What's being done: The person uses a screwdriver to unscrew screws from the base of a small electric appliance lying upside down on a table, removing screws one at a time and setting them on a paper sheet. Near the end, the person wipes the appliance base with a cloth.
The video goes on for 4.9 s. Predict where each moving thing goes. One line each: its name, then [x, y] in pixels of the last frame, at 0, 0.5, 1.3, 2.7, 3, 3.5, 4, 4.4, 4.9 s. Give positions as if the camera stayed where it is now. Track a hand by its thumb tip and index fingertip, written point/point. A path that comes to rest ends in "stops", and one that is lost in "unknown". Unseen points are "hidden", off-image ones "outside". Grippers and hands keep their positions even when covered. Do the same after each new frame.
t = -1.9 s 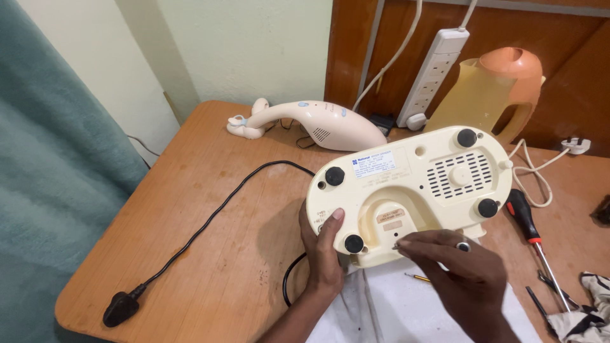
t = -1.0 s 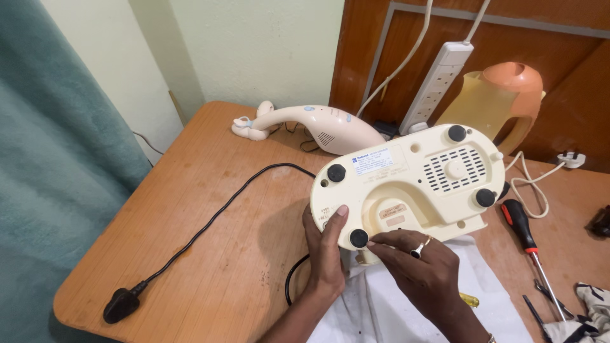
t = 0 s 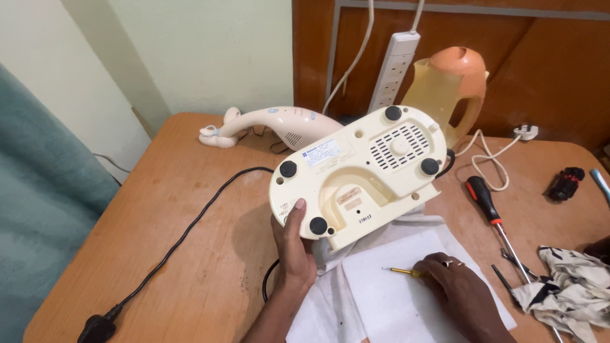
cream plastic appliance: [358, 175] [372, 184] [381, 195] [382, 193] [381, 190] [381, 189] [375, 180] [359, 157] [362, 158]
small yellow screwdriver: [416, 273] [430, 269] [390, 255] [344, 250] [339, 251] [323, 245] [334, 226] [342, 210] hidden
left hand: [300, 204]/[297, 191] [310, 212]/[297, 201] [313, 223]/[297, 203] [316, 219]/[301, 199] [316, 216]/[300, 199] [318, 214]/[302, 198] [313, 204]/[300, 193] [312, 178]/[303, 181] [317, 184]/[302, 185]
right hand: [426, 280]/[419, 268] [439, 280]/[440, 264] [414, 291]/[412, 270] [380, 281]/[372, 263] [377, 276]/[370, 261] [377, 258]/[366, 250] [369, 248]/[353, 239] [351, 190]/[352, 179] [347, 205]/[358, 182]

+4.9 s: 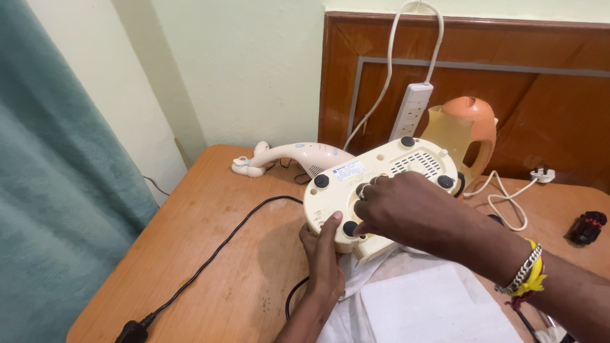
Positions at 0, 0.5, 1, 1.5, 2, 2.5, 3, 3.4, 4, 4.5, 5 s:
right hand: [365, 235]/[376, 214] [371, 240]/[374, 212] [378, 234]/[368, 215] [372, 236]/[379, 223] [382, 238]/[371, 217] [383, 233]/[365, 216] [377, 239]/[381, 223] [380, 241]/[386, 228] [377, 243]/[367, 224] [385, 239]/[369, 222] [378, 242]/[379, 226]

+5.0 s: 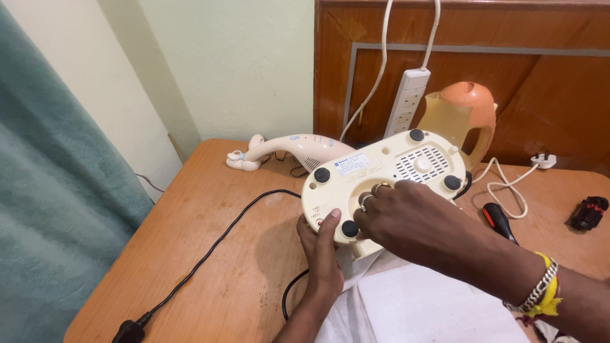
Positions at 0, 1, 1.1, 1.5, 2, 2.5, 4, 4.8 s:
right hand: [376, 234]/[377, 218] [381, 237]/[365, 217] [381, 235]/[367, 220] [379, 231]/[362, 216] [384, 232]/[378, 221] [380, 232]/[373, 219] [386, 234]/[362, 219] [376, 232]/[384, 228]

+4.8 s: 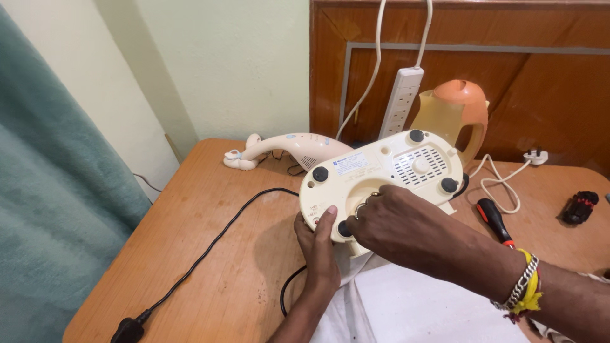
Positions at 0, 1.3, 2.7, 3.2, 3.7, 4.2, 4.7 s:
cream plastic appliance: [381, 189] [367, 192] [378, 207] [394, 209] [390, 206] stops
small yellow screwdriver: hidden [449, 271] [462, 271] stops
white rag with black pattern: hidden [603, 321] [579, 237] [357, 268] [382, 243] [348, 210] [394, 184]
left hand: [331, 209]/[317, 203] [310, 211]/[304, 199] [311, 213]/[305, 200] [323, 215]/[316, 198] [322, 210]/[317, 196] stops
right hand: [373, 228]/[380, 224] [456, 270]/[459, 262] [534, 256]/[546, 226] [365, 255]/[357, 230] [410, 251]/[387, 227] [368, 236]/[338, 213] [407, 180]/[393, 148]

